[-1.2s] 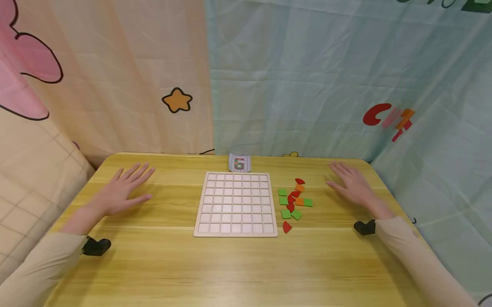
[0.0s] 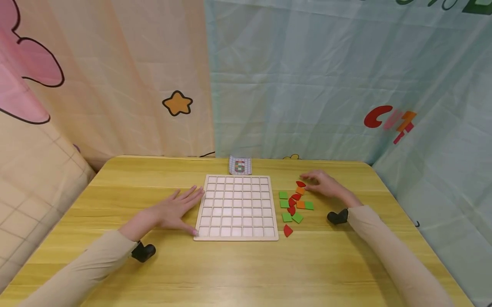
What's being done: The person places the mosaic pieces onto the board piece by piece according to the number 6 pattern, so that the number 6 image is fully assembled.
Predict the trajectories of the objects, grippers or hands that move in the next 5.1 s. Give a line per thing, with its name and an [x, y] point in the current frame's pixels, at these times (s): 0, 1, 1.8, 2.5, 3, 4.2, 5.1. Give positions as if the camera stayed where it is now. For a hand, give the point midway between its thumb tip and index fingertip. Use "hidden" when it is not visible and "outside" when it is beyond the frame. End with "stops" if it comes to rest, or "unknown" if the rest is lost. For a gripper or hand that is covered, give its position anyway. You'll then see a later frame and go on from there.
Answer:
red quarter-circle tile: [301, 183] [300, 183] [293, 182] [270, 186] [253, 184] [246, 186] [246, 188]
right hand: [301, 182] [297, 185] [290, 184] [264, 189] [248, 188] [240, 189] [242, 189]

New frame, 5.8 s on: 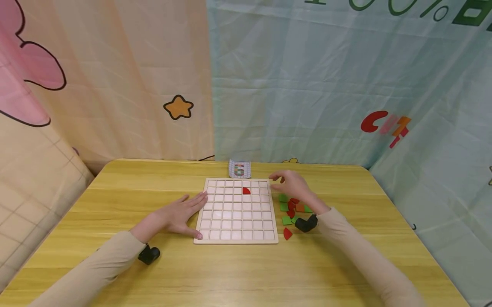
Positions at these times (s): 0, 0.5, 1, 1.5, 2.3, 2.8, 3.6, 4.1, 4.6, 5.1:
orange square tile: [298, 195] [298, 195] [298, 195] [298, 194] [297, 192] [296, 190] [272, 186] [256, 186] [245, 187] [239, 190]
right hand: [267, 184] [288, 187] [299, 194] [298, 195] [296, 194] [294, 192] [270, 189] [254, 188] [242, 189] [236, 192]

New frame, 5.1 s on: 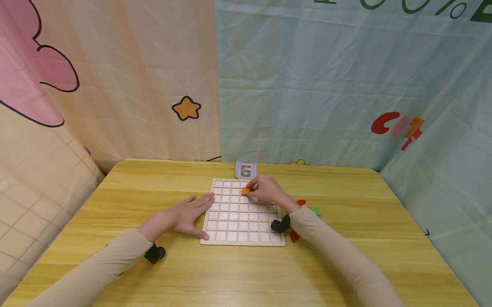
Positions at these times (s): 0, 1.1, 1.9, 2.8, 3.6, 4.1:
right hand: [243, 193] [242, 193] [252, 188] [284, 191] [300, 201] [300, 199]

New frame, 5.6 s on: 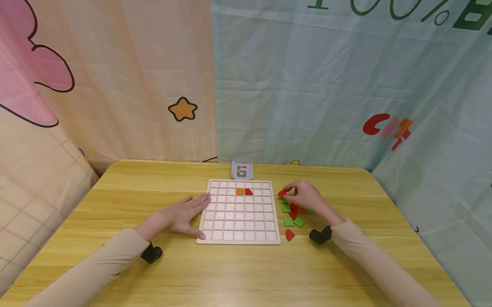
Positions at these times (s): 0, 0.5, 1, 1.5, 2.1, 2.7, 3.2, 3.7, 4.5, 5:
red quarter-circle tile: [282, 194] [265, 190] [248, 191] [237, 192] [232, 192] stops
right hand: [281, 195] [263, 192] [247, 193] [235, 193] [230, 192] [228, 193] [229, 193] [235, 191] [263, 191] [280, 199]

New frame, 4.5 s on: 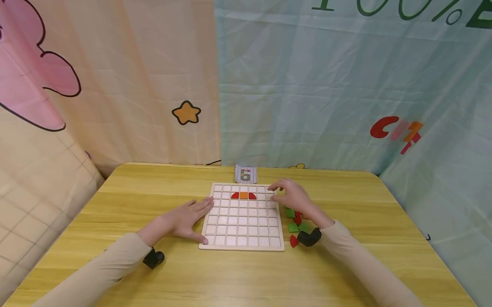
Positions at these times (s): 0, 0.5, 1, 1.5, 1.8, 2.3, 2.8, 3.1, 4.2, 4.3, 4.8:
green square tile: [288, 204] [288, 204] [288, 204] [288, 203] [286, 202] [284, 202] [277, 201] [270, 201] [246, 202] [243, 202] [236, 203]
right hand: [267, 195] [284, 203] [288, 205] [287, 205] [285, 205] [283, 205] [274, 204] [268, 204] [244, 205] [242, 204] [234, 205]

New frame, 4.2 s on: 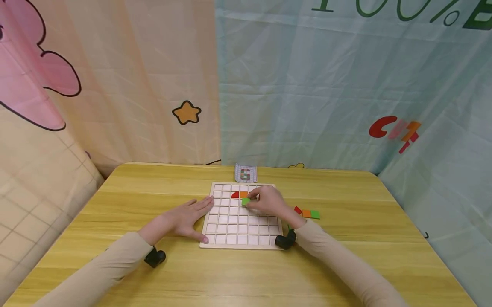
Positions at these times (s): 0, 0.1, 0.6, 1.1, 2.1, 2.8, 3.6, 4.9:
green square tile: [246, 201] [244, 201] [236, 202] stops
right hand: [244, 204] [242, 204] [234, 204] [232, 204] [237, 201] [259, 200] [284, 203] [304, 216]

